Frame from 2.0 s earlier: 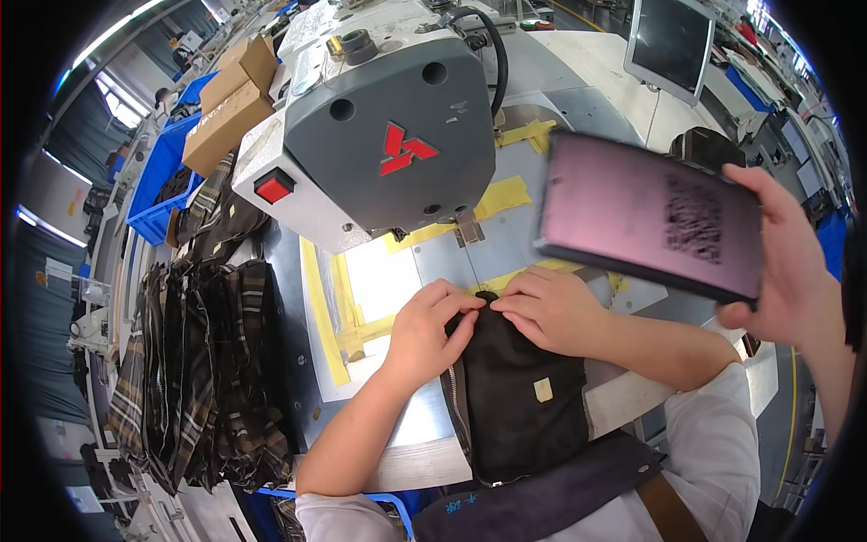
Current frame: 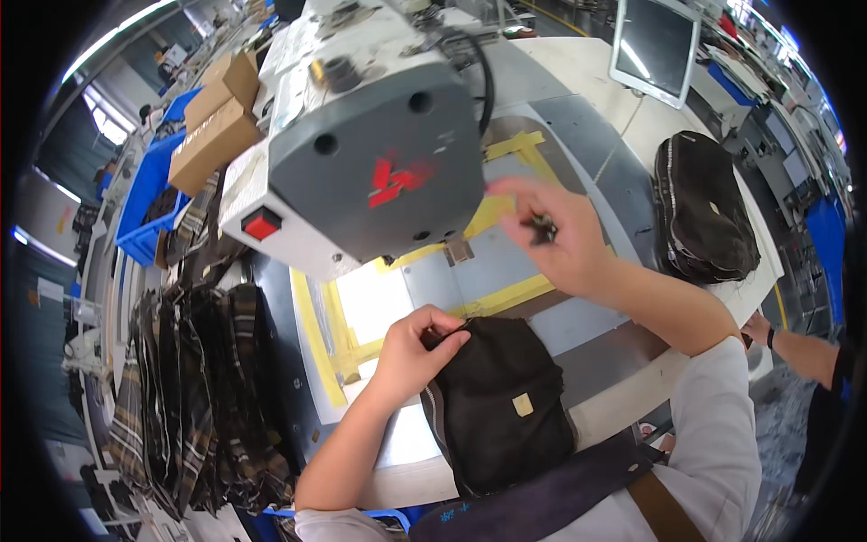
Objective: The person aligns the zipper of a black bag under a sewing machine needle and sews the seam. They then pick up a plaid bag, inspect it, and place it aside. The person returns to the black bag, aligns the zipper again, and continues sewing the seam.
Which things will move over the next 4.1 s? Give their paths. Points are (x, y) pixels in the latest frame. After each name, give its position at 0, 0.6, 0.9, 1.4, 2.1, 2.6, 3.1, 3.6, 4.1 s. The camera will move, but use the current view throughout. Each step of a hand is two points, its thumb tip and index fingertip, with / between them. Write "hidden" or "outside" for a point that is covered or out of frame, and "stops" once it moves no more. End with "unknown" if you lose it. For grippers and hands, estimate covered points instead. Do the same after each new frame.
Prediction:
black zippered bag with a small tan label: (499, 404) (496, 399) (500, 405) (501, 415) (503, 411) (508, 421) (504, 400) stops
green-handled thread snips: (543, 228) (552, 223) (556, 221) (487, 288) (533, 251) (478, 304) (566, 230) stops
left hand: (463, 336)/(455, 332) (458, 326)/(450, 323) (470, 338)/(463, 335) (481, 357)/(477, 349) (480, 354)/(469, 343) (491, 374)/(487, 365) (470, 326)/(455, 310) (474, 334)/(466, 332) (479, 343)/(462, 336)
right hand: (497, 238)/(486, 194) (497, 126)/(494, 148) (535, 203)/(520, 209) (491, 305)/(500, 280) (519, 272)/(538, 250) (484, 320)/(493, 294) (496, 299)/(500, 286) (478, 330)/(485, 317) (477, 320)/(481, 322)

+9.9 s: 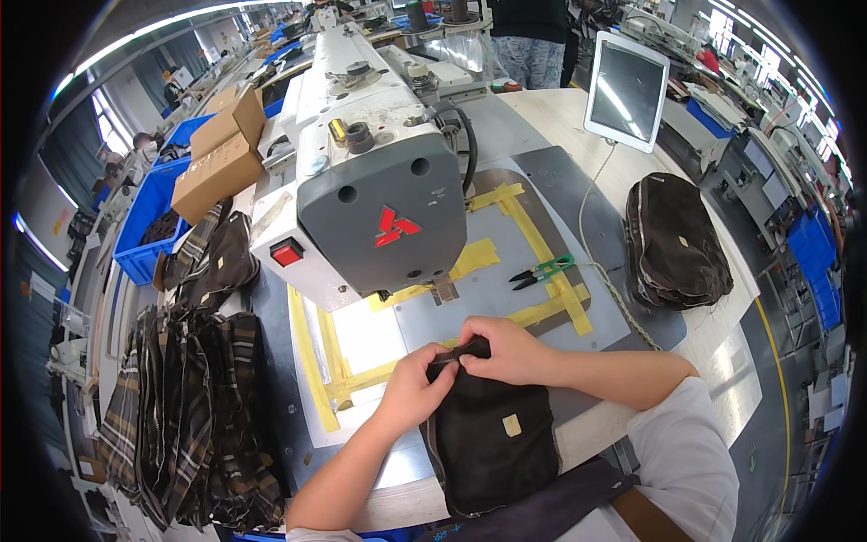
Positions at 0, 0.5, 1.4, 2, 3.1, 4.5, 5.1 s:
black zippered bag with a small tan label: (490, 431) (491, 431) (491, 430) (482, 418) stops
right hand: (463, 361)/(466, 345) (463, 362)/(466, 345) (460, 361)/(465, 348) (445, 330)/(451, 333) (468, 350)/(466, 338) (476, 358)/(473, 356) (473, 356)/(472, 354)

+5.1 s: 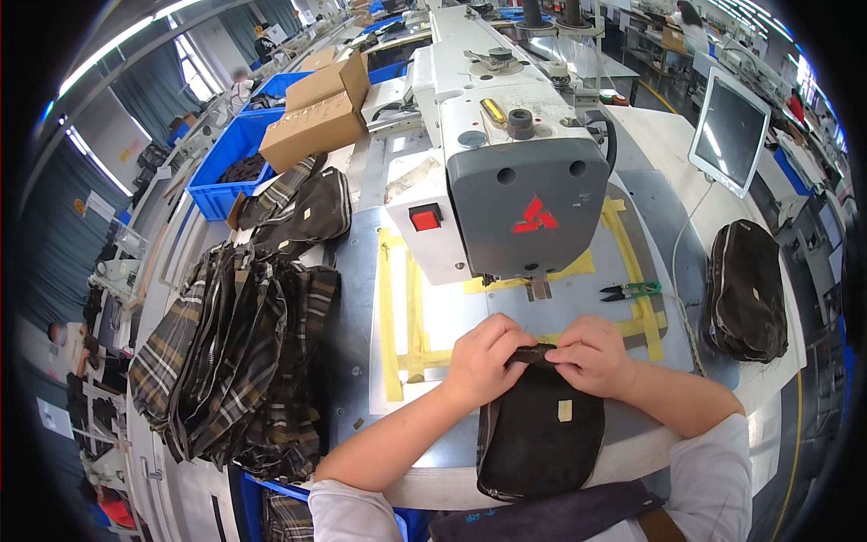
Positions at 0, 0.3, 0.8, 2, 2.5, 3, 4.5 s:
black zippered bag with a small tan label: (540, 423) (541, 424) (550, 427) (544, 418) (544, 417) (525, 411) (592, 372)
green-handled thread snips: (630, 291) (630, 291) (630, 291) (630, 291) (630, 291) (630, 291) (580, 372)
left hand: (522, 354)/(528, 340) (521, 363)/(534, 344) (522, 368)/(527, 359) (533, 372)/(522, 363) (524, 370)/(522, 359) (517, 349)/(516, 344) (532, 366)/(526, 363)
right hand: (553, 358)/(555, 356) (553, 364)/(555, 363) (559, 382)/(557, 380) (544, 348)/(541, 350) (543, 344)/(544, 351) (542, 338)/(536, 344) (562, 380)/(574, 389)

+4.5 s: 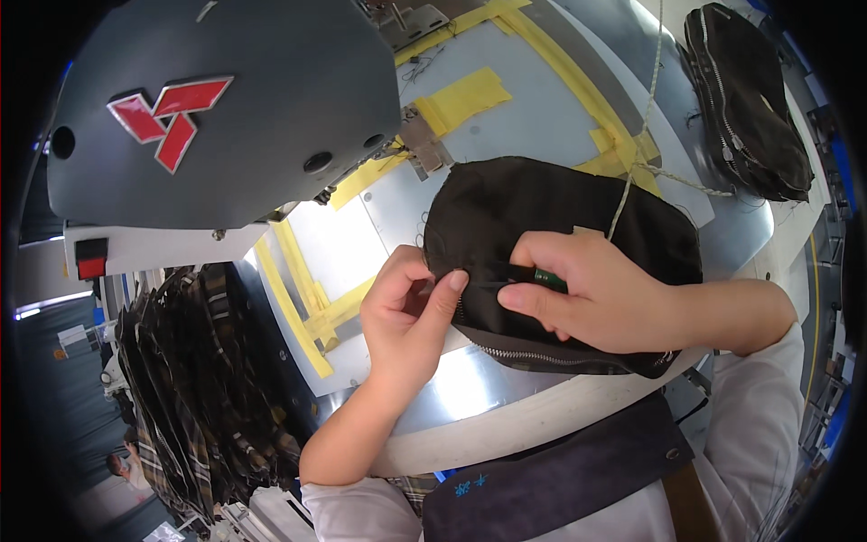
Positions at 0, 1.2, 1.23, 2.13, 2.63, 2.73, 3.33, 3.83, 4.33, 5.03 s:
black zippered bag with a small tan label: (558, 257) (556, 266) (556, 266) (557, 268) (568, 268) (569, 268) (541, 309) (535, 331) (530, 333) (527, 336)
green-handled thread snips: (531, 278) (516, 268) (516, 269) (516, 268) (508, 260) (505, 258) (632, 125) stops
left hand: (461, 278)/(449, 277) (464, 284)/(453, 284) (464, 284)/(452, 284) (460, 281)/(445, 283) (459, 270)/(444, 275) (455, 263)/(445, 265) (439, 260)/(442, 262) (451, 272)/(453, 274) stops
right hand: (507, 295)/(535, 296) (499, 282)/(527, 297) (498, 280)/(526, 296) (495, 282)/(529, 299) (495, 270)/(511, 288) (491, 269)/(507, 286) (618, 133)/(611, 101) (468, 259)/(475, 241) (470, 269)/(474, 253) (468, 265)/(471, 252)

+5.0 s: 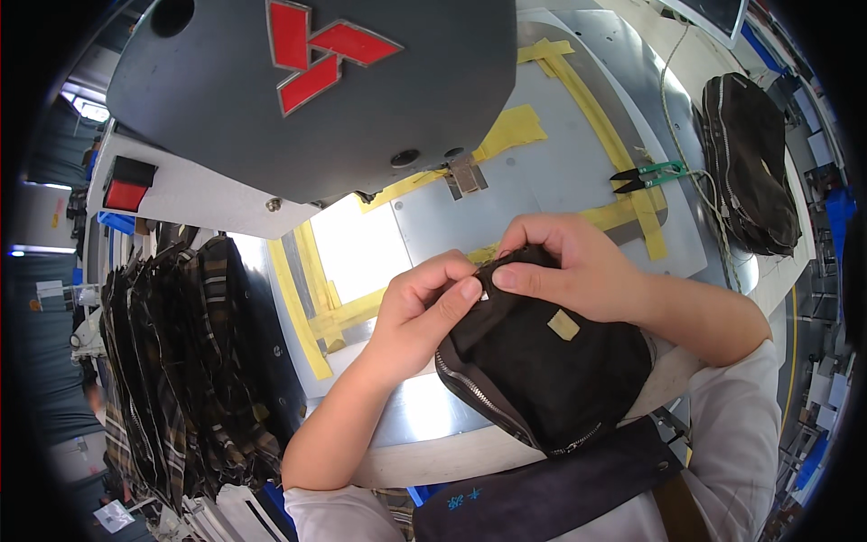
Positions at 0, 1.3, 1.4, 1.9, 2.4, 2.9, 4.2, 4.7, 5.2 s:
black zippered bag with a small tan label: (542, 355) (545, 358) (545, 357) (544, 356) (537, 346) (467, 386) (478, 382) (480, 383) (486, 377)
left hand: (479, 286)/(478, 296) (493, 309)/(487, 299) (494, 309)/(485, 301) (493, 308)/(487, 301) (482, 294)/(472, 280) (458, 317)/(452, 299) (455, 302)/(450, 293) (463, 309)/(456, 293) (478, 301)/(468, 288)
right hand: (497, 283)/(499, 272) (502, 286)/(506, 275) (503, 287)/(507, 277) (501, 281)/(507, 274) (495, 251)/(501, 251) (489, 286)/(489, 288) (490, 298)/(489, 301) (488, 301)/(491, 297) (494, 289)/(493, 281)

